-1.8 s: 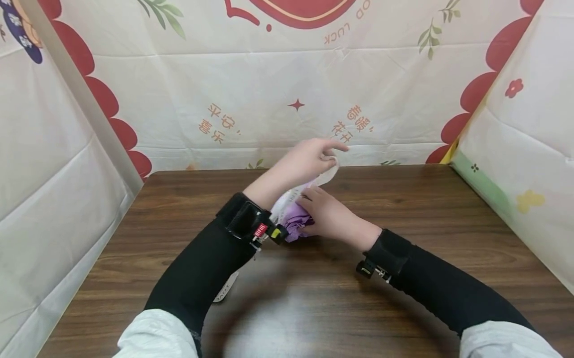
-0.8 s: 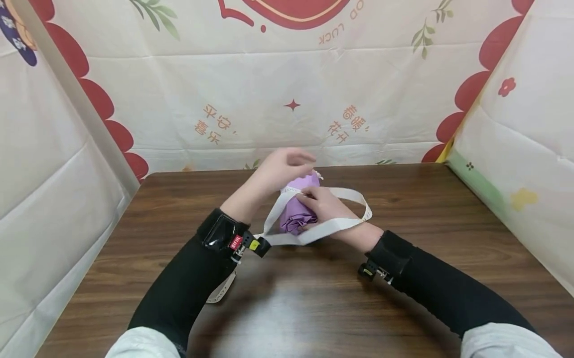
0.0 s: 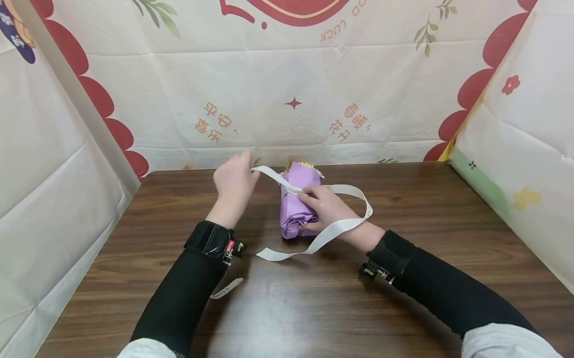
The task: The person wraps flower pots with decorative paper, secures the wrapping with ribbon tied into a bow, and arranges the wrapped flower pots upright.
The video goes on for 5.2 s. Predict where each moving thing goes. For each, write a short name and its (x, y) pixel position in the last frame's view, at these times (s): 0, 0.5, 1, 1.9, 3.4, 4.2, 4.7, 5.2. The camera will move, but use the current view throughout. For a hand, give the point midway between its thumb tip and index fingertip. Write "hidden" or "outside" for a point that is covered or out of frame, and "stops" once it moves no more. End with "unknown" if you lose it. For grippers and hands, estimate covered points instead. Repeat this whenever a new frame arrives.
flower pot wrapped in purple paper: (299, 203) (298, 203) (300, 203) (302, 207) (303, 211) (303, 215) stops
white ribbon: (293, 189) (294, 189) (298, 190) (304, 189) (310, 182) (305, 188) stops
left hand: (265, 174) (300, 189) (305, 191) (308, 186) (308, 181) stops
right hand: (308, 213) (307, 212) (311, 212) (317, 195) (341, 172) (318, 190) (313, 192) (316, 183)

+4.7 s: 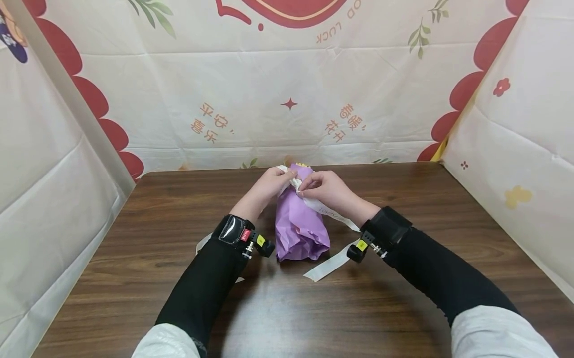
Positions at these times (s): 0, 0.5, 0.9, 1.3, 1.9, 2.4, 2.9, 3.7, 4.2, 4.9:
right hand: (309, 192) (312, 183) (316, 180) (309, 181) (313, 177) (324, 172) (334, 168) (367, 177) (328, 192) (341, 182)

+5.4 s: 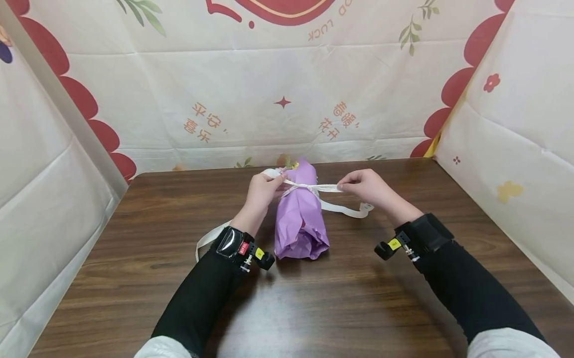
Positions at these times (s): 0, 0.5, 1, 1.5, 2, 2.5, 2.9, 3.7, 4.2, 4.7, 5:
left hand: (296, 178) (293, 182) (291, 187) (284, 192) (282, 197) (289, 192) (284, 192) (279, 191) (279, 200) (289, 199) (286, 199)
right hand: (348, 187) (357, 195) (355, 197) (344, 194) (348, 196) (355, 193) (379, 168) (404, 158) (342, 183) (324, 187) (329, 196)

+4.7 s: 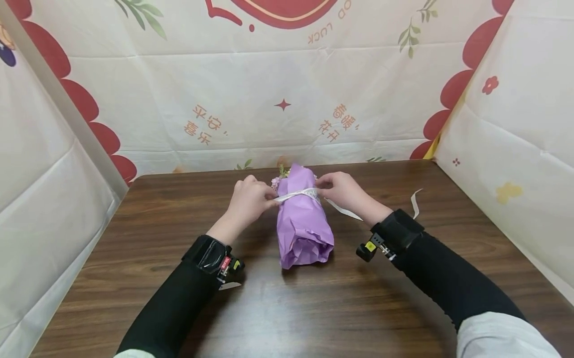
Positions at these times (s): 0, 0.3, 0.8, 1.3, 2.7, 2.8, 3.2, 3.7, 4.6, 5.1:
left hand: (289, 201) (286, 200) (283, 191) (282, 180) (290, 165) (294, 165) (308, 177) (320, 183) (314, 182) (307, 178)
right hand: (324, 189) (329, 197) (336, 188) (333, 176) (325, 171) (323, 170) (316, 172) (307, 173) (314, 179) (316, 176)

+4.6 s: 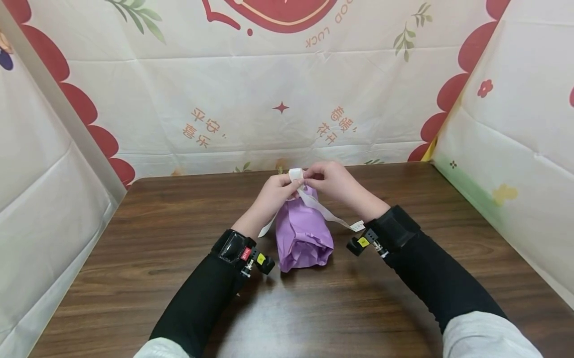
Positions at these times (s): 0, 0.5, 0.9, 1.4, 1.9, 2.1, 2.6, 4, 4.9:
white ribbon: (302, 189) (299, 187) (296, 186) (292, 185) (291, 184) (291, 183) (293, 183) (298, 186) (299, 184)
left hand: (312, 184) (305, 180) (303, 180) (297, 178) (298, 176) (298, 176) (301, 174) (299, 183) (304, 181)
right hand: (312, 181) (314, 178) (314, 172) (310, 192) (314, 194) (308, 194) (306, 190) (315, 184) (312, 187)

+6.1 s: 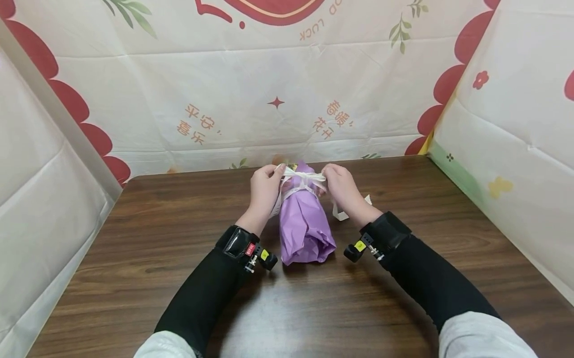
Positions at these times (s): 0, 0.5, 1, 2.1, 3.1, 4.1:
white ribbon: (303, 179) (306, 186) (299, 191) (292, 193) stops
left hand: (295, 169) (286, 175) (278, 185) (274, 201) (264, 186) (277, 187)
right hand: (333, 176) (339, 189) (337, 196) (330, 198) (335, 183) (328, 198)

